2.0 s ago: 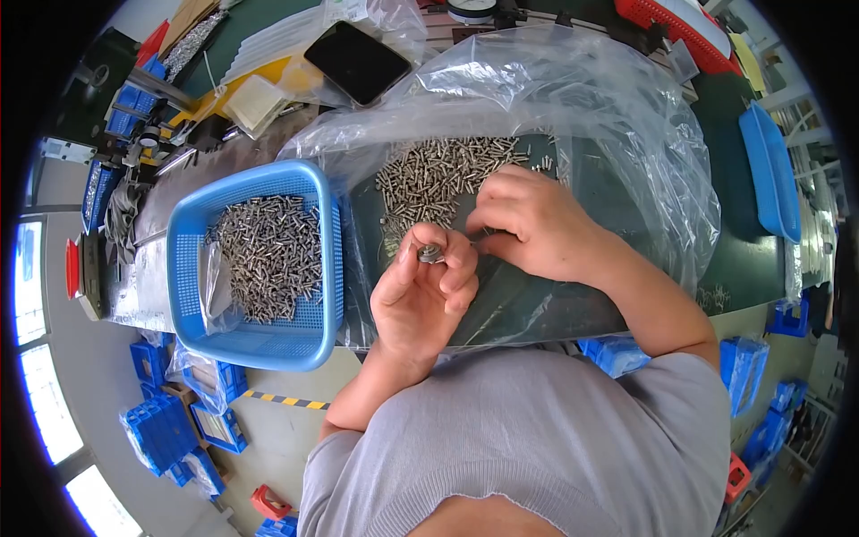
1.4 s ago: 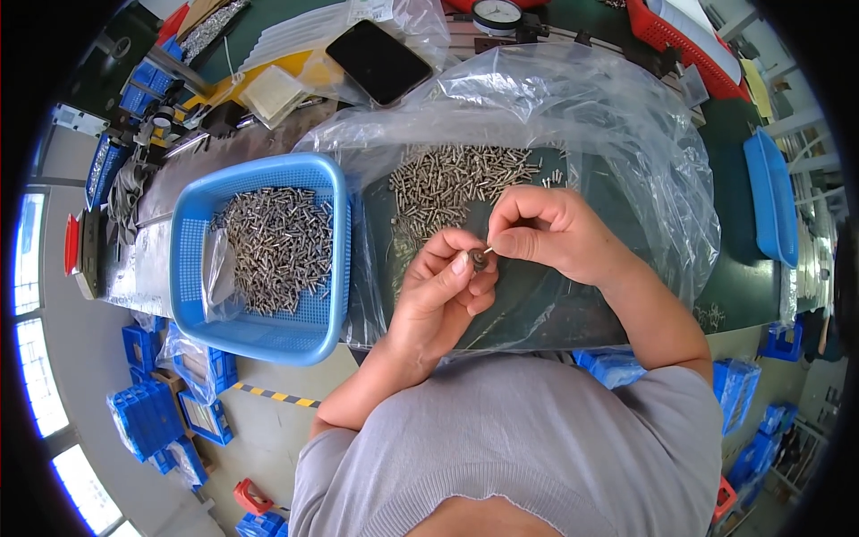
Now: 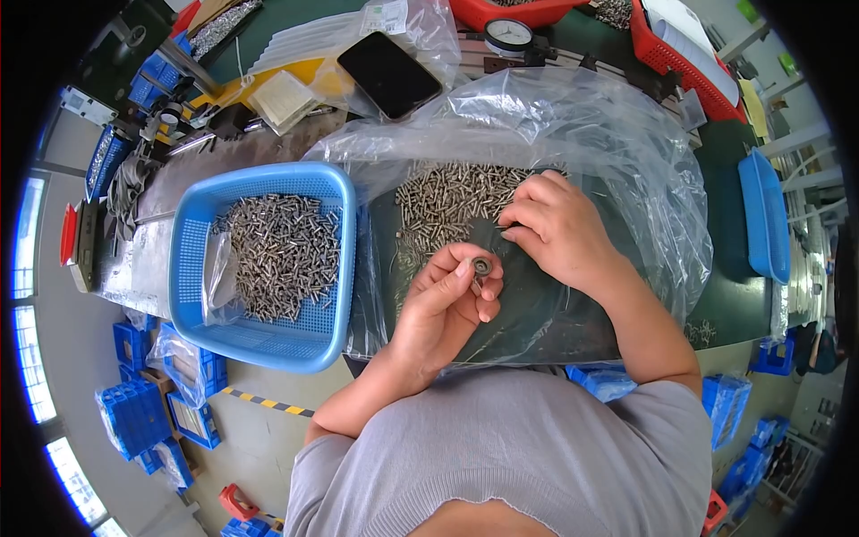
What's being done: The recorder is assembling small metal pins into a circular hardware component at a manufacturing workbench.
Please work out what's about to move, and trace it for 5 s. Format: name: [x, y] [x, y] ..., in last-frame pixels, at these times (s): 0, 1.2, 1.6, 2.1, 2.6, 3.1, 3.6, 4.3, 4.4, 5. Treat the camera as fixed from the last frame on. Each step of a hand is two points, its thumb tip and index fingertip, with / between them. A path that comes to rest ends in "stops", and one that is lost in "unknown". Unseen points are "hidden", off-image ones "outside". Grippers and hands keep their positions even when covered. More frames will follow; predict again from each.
small metal pin: hidden hidden hidden [492, 232] [487, 267] hidden hidden hidden hidden hidden
right hand: [513, 233]/[515, 223] [492, 268]/[502, 252] [508, 225]/[508, 208] [507, 230]/[503, 224] [498, 265]/[498, 260] [494, 283]/[491, 261] [516, 228]/[511, 218] [500, 265]/[507, 262] [499, 267]/[507, 264] [496, 277]/[502, 258]

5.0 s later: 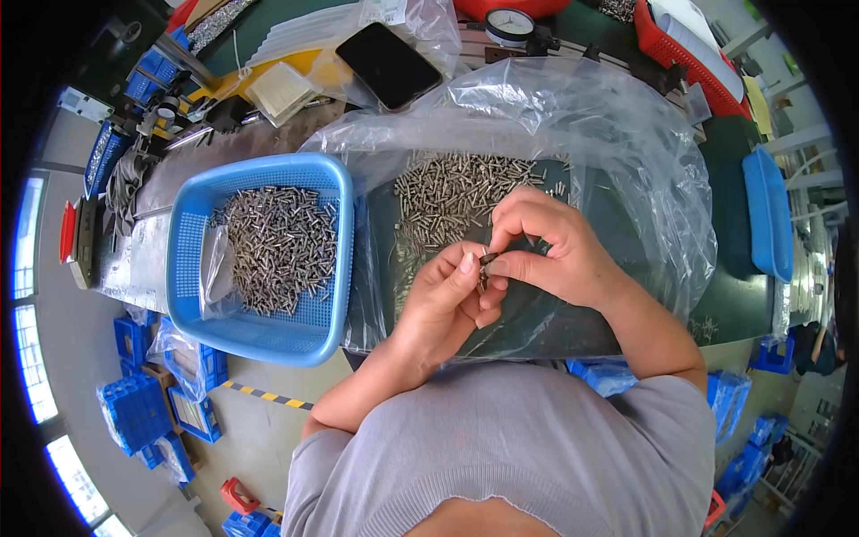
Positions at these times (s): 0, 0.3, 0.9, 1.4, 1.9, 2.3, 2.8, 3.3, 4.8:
small metal pin: hidden [504, 214] [495, 249] [487, 256] hidden hidden hidden hidden hidden
right hand: [496, 270]/[503, 251] [510, 229]/[511, 215] [505, 242]/[507, 241] [498, 254]/[493, 249] [504, 263]/[503, 251] [497, 230]/[492, 216] [504, 253]/[507, 252] [500, 262]/[504, 258] [512, 226]/[517, 212]

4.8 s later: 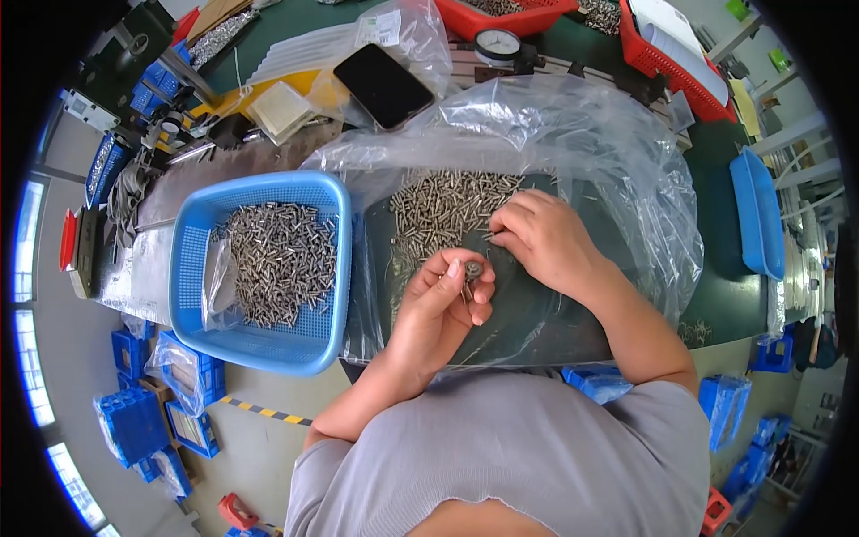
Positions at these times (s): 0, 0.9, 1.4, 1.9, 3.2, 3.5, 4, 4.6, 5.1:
small metal pin: [489, 236] [481, 275] hidden hidden hidden hidden hidden hidden hidden
right hand: [502, 240]/[507, 227] [490, 269]/[498, 271] [484, 281]/[491, 268] [494, 275]/[495, 261] [487, 279]/[490, 261] [488, 274]/[491, 258] [499, 240]/[495, 228] [490, 265]/[496, 260] [483, 289]/[490, 264]

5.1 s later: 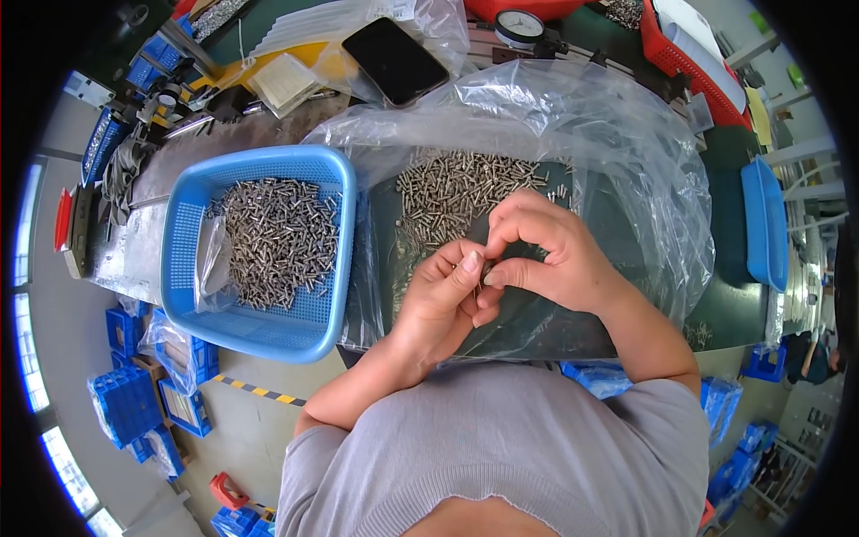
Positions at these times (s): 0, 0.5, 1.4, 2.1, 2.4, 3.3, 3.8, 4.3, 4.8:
small metal pin: hidden [505, 214] [490, 256] hidden hidden hidden hidden hidden hidden
right hand: [493, 277]/[502, 252] [521, 220]/[524, 210] [499, 258]/[507, 252] [528, 218]/[530, 206] [522, 221]/[525, 210] [499, 255]/[498, 251] [500, 268]/[503, 249] [507, 223]/[510, 209] [503, 237]/[505, 237]

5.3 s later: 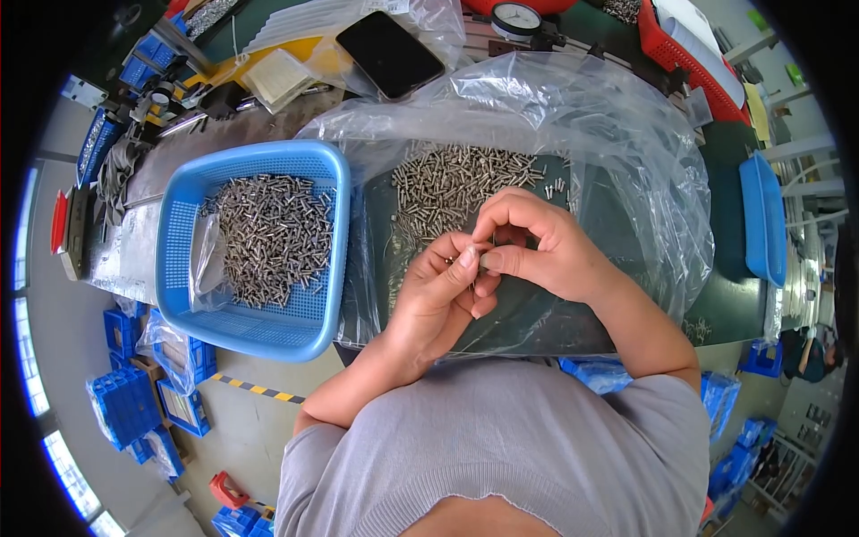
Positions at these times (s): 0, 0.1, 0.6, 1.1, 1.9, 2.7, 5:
right hand: [489, 258]/[491, 248] [489, 261]/[493, 245] [511, 209]/[509, 195] [505, 224]/[507, 210] [488, 259]/[503, 249] [489, 265]/[500, 245] [500, 222]/[498, 212]

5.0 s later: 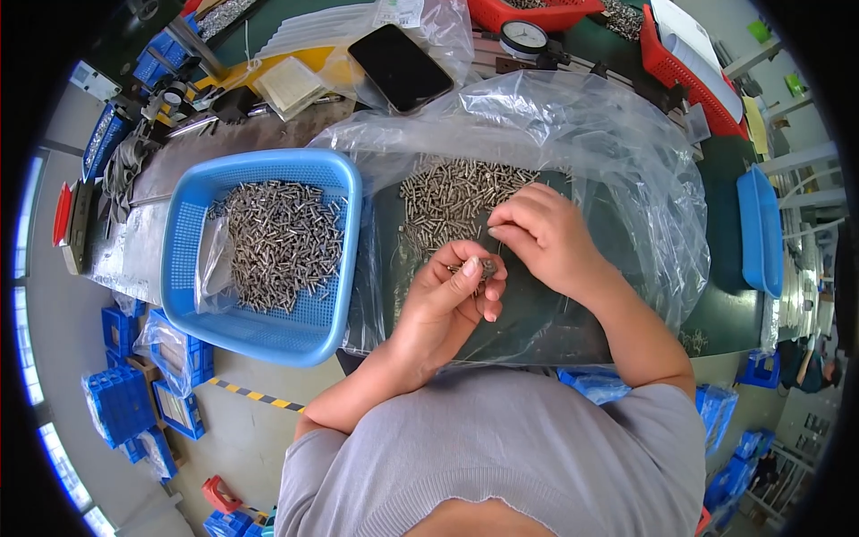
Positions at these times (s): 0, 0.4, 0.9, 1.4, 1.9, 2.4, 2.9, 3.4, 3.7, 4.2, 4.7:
small metal pin: hidden hidden hidden hidden hidden hidden hidden hidden hidden [498, 237] [492, 266]
left hand: [471, 258]/[491, 256] [469, 254]/[489, 253] [466, 255]/[488, 260] [481, 268]/[497, 270] [470, 260]/[485, 257] [473, 262]/[486, 266] [462, 257]/[485, 257] [475, 262]/[490, 260] [484, 270]/[491, 263] [477, 271]/[491, 262] [474, 267]/[492, 260]
right hand: [503, 234]/[502, 225] [500, 256]/[495, 253] [499, 276]/[497, 259] [497, 235]/[494, 223] [503, 255]/[509, 255] [493, 276]/[496, 261] [527, 223]/[529, 207] [520, 207]/[513, 189] [507, 228]/[501, 213] [515, 240]/[505, 233] [504, 266]/[500, 262]

